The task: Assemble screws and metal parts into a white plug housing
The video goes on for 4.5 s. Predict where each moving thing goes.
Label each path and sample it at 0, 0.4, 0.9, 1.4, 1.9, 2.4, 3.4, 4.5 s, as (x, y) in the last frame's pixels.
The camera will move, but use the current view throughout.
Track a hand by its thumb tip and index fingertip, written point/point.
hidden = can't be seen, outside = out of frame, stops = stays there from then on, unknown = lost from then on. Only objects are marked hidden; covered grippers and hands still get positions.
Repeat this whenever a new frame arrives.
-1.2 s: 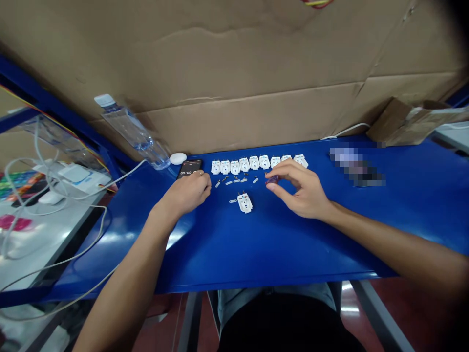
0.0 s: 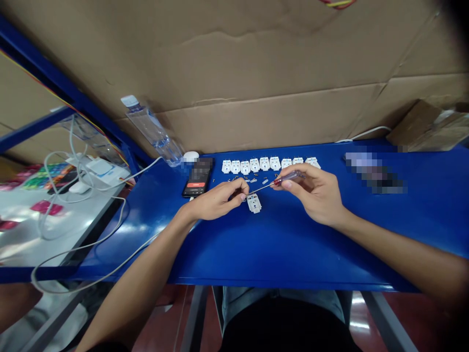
small purple-handled screwdriver: (276, 183) (277, 184) (274, 183) (277, 179) (278, 178) (278, 186) (275, 193) (261, 186)
small metal strip: hidden hidden hidden (245, 200) (255, 202) hidden hidden hidden
tiny screw: (247, 195) (250, 194) (247, 194) (251, 190) (253, 189) (257, 197) (256, 203) hidden
left hand: (247, 194)/(243, 199) (248, 194)/(246, 200) (244, 200)/(242, 200) (248, 201)/(246, 204) (259, 207)/(258, 210) (256, 203)/(256, 208) stops
right hand: (280, 183)/(281, 177) (282, 187)/(279, 179) (285, 183)/(281, 177) (287, 180)/(284, 173) (288, 178)/(285, 171) (286, 188)/(280, 181) (282, 198)/(270, 192) (264, 192)/(251, 175)

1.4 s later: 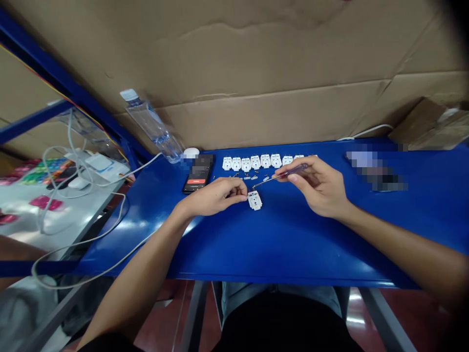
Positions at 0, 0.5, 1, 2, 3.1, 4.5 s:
small purple-handled screwdriver: (278, 176) (279, 176) (279, 184) (276, 190) (262, 184) (262, 186)
small metal strip: (245, 198) (255, 200) hidden hidden hidden hidden
tiny screw: (252, 188) (254, 186) (258, 194) (257, 200) hidden hidden
left hand: (249, 199)/(246, 202) (260, 205)/(258, 208) (256, 201)/(256, 205) (255, 199)/(256, 205) (258, 198)/(258, 203) (259, 199)/(261, 203)
right hand: (288, 178)/(285, 170) (289, 176)/(287, 168) (287, 185)/(281, 178) (283, 196)/(271, 189) (265, 189)/(252, 172) (267, 186)/(253, 165)

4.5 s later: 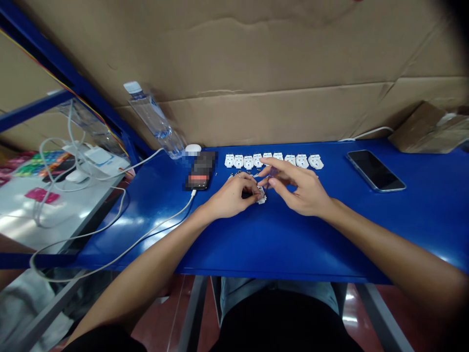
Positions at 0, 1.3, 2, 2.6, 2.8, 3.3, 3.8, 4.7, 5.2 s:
small purple-handled screwdriver: (266, 182) (267, 178) (263, 179) (282, 162) (286, 160) (278, 167) (271, 177) stops
tiny screw: hidden hidden hidden hidden hidden hidden (253, 190) (254, 188) (263, 188)
left hand: (261, 196)/(263, 200) (262, 196)/(262, 200) (262, 195)/(262, 201) (225, 173)/(227, 169) (215, 173)/(217, 173) (225, 183)/(225, 187) (252, 190)/(250, 195) (256, 188)/(253, 191) (258, 188)/(258, 192)
right hand: (270, 183)/(258, 161) (264, 181)/(260, 164) (268, 180)/(256, 172) (283, 166)/(281, 153) (284, 163)/(282, 152) (282, 168)/(280, 159) (276, 175)/(276, 168) (283, 168)/(285, 161) (276, 176)/(279, 164)

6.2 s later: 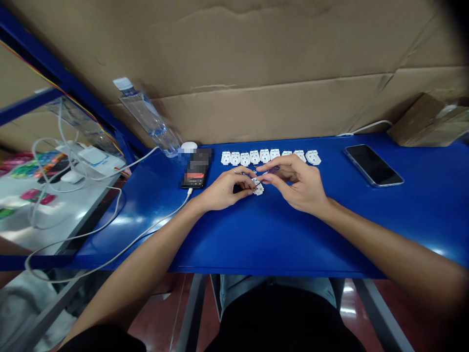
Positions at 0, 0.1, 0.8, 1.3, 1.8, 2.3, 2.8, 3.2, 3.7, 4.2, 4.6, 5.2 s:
left hand: (254, 192)/(258, 191) (255, 193)/(258, 192) (259, 193)/(261, 192) (258, 194)/(260, 193) (257, 195)/(260, 193) (259, 196)/(260, 193) (260, 196)/(262, 193) (260, 196)/(261, 194) (260, 196)/(261, 194) (265, 202)/(260, 194) stops
right hand: (264, 181)/(265, 168) (265, 182)/(265, 168) (264, 183)/(263, 171) (267, 182)/(267, 167) (266, 180)/(261, 168) (266, 180)/(255, 164) (265, 178)/(251, 160) (262, 177)/(251, 162) (261, 175)/(252, 160) (258, 180)/(247, 166) (259, 178)/(253, 167) (259, 179)/(256, 170)

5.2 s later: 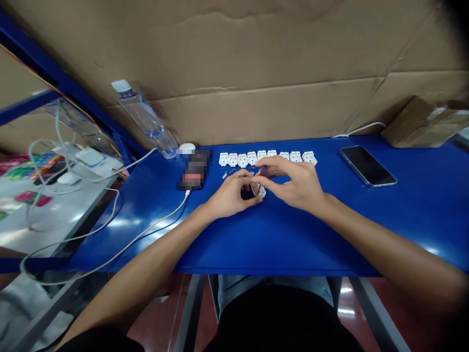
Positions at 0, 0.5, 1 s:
white plug housing: (259, 191) (256, 190) (214, 163)
small purple-handled screwdriver: (262, 174) (263, 177) (305, 137)
left hand: (262, 199)/(258, 193) (263, 198)/(260, 190) (218, 168)/(218, 158)
right hand: (256, 179)/(253, 171) (256, 182)/(255, 176) (296, 143)/(288, 135)

